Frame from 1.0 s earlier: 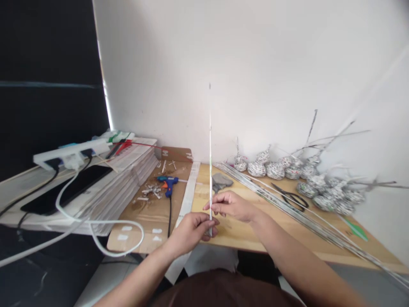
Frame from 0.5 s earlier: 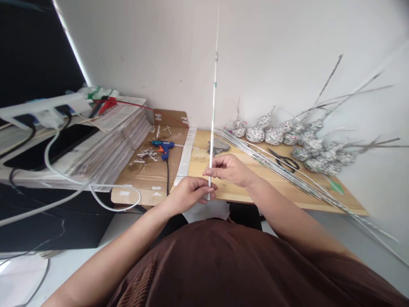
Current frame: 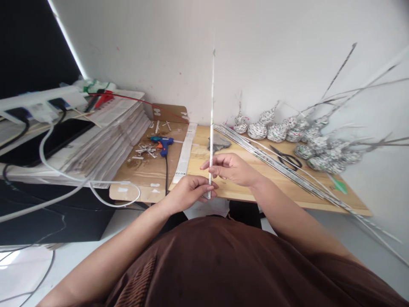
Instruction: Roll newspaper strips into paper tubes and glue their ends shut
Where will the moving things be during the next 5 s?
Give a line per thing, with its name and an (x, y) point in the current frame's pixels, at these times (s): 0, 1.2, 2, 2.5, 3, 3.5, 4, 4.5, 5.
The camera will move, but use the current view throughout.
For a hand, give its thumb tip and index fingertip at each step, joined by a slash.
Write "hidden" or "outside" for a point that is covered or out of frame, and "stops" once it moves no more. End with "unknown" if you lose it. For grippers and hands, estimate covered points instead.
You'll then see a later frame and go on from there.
long white rolled newspaper tube: (212, 119) (222, 107) (223, 109) (237, 107) (239, 108) (250, 108) (248, 105) (265, 139) (258, 151)
left hand: (215, 187)/(217, 193) (216, 189)/(217, 196) (217, 190)/(218, 197) (216, 190)/(217, 195) (214, 189)/(217, 194) (213, 191)/(216, 193) (211, 190)/(216, 190) (200, 182)/(201, 180) (191, 176)/(188, 173)
right hand: (208, 172)/(209, 173) (211, 177)/(214, 176) (214, 173)/(213, 172) (214, 174)/(215, 173) (215, 177)/(213, 173) (215, 177)/(213, 176) (214, 178)/(215, 174) (210, 174)/(211, 173) (204, 170)/(206, 172)

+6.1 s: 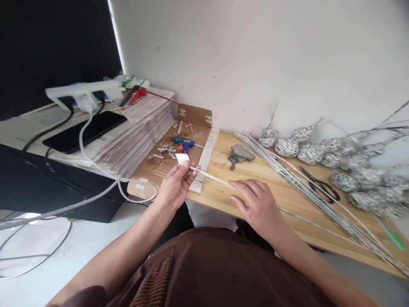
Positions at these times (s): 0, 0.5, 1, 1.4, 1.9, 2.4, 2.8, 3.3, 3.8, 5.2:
long white rolled newspaper tube: (256, 197) (245, 215) (239, 220) (243, 215) (237, 213) (232, 212) (233, 220) (234, 218) (231, 211) (238, 206)
left hand: (189, 163)/(189, 163) (189, 164)/(189, 163) (188, 165)/(190, 165) (187, 164)/(190, 163) (188, 163)/(190, 164) (190, 166)/(192, 167) (192, 168)/(193, 169) (189, 166)/(190, 168) (175, 157)/(177, 158) (187, 166)/(189, 167)
right hand: (234, 198)/(229, 188) (227, 204)/(224, 208) (221, 208)/(217, 211) (224, 203)/(220, 206) (217, 200)/(214, 203) (209, 196)/(206, 196) (209, 189)/(206, 205) (214, 194)/(215, 210) (231, 210)/(226, 222) (210, 193)/(210, 194)

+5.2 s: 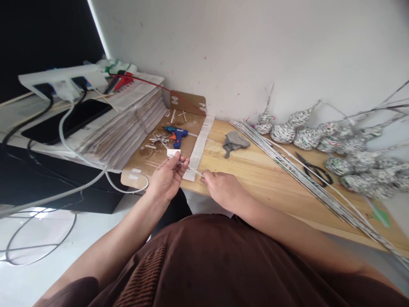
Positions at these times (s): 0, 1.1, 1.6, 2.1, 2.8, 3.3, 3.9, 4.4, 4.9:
long white rolled newspaper tube: (230, 192) (233, 188) (232, 196) (229, 190) (239, 192) (225, 199) (232, 199) (230, 195) (225, 199)
left hand: (179, 155)/(180, 155) (161, 146)/(164, 145) (161, 146)/(162, 145) (162, 149)/(165, 148) (166, 152)/(168, 151) (167, 151)/(170, 150) (164, 148)/(166, 147) (165, 148)/(167, 147) (173, 153)/(175, 152)
right hand: (202, 181)/(203, 182) (238, 198)/(234, 193) (246, 204)/(240, 214) (226, 191)/(224, 197) (223, 189)/(222, 188) (225, 195)/(223, 210) (239, 201)/(234, 213) (230, 199)/(225, 205) (214, 188)/(207, 202)

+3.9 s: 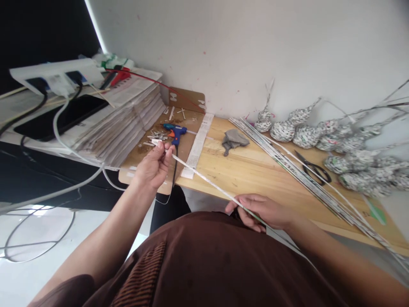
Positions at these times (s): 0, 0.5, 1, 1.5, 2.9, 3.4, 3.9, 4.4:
long white rolled newspaper tube: (230, 197) (228, 193) (223, 196) (220, 197) (218, 187) (216, 194) stops
left hand: (162, 145)/(164, 144) (163, 146)/(165, 145) (171, 150)/(173, 150) (172, 151)/(173, 151) (177, 152)/(179, 151) (175, 151)/(182, 151) (172, 153)/(177, 153) (174, 153)/(179, 153)
right hand: (237, 198)/(232, 211) (228, 196)/(223, 202) (212, 186)/(205, 200) (204, 183)/(203, 196) (203, 180)/(203, 186) (198, 177)/(197, 187) (192, 174)/(191, 189) (191, 172)/(193, 184)

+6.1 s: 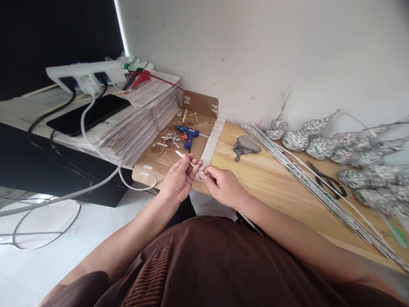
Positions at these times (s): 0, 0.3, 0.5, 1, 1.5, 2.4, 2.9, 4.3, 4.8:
long white rolled newspaper tube: (229, 200) (229, 200) (230, 203) (228, 198) (225, 190) (225, 187) (225, 184) (228, 197) (227, 197)
left hand: (187, 155)/(192, 157) (188, 155)/(193, 157) (189, 154)/(194, 156) (183, 150)/(189, 152) (173, 146)/(181, 147) (160, 141)/(170, 140) (153, 139)/(163, 140) (172, 146)/(180, 147) (175, 147)/(182, 149)
right hand: (202, 176)/(204, 182) (203, 177)/(203, 180) (202, 173)/(201, 182) (208, 175)/(206, 189) (213, 185)/(213, 193) (229, 190)/(224, 201) (241, 199)/(238, 200) (217, 187)/(214, 198) (210, 184)/(206, 192)

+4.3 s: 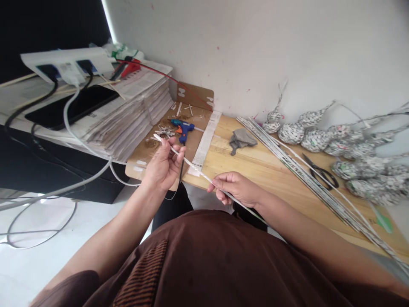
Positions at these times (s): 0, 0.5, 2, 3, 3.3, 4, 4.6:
long white rolled newspaper tube: (222, 190) (222, 190) (218, 182) (222, 184) (220, 187) (221, 179) (219, 181)
left hand: (165, 139)/(173, 140) (167, 141)/(175, 142) (169, 142)/(175, 144) (155, 137)/(165, 136) (155, 135)/(164, 135) (155, 137)/(165, 136) (147, 134)/(157, 135)
right hand: (211, 181)/(209, 191) (204, 178)/(200, 186) (198, 173)/(199, 175) (228, 185)/(226, 202) (224, 184)/(219, 197) (227, 183)/(222, 190) (236, 191)/(231, 200)

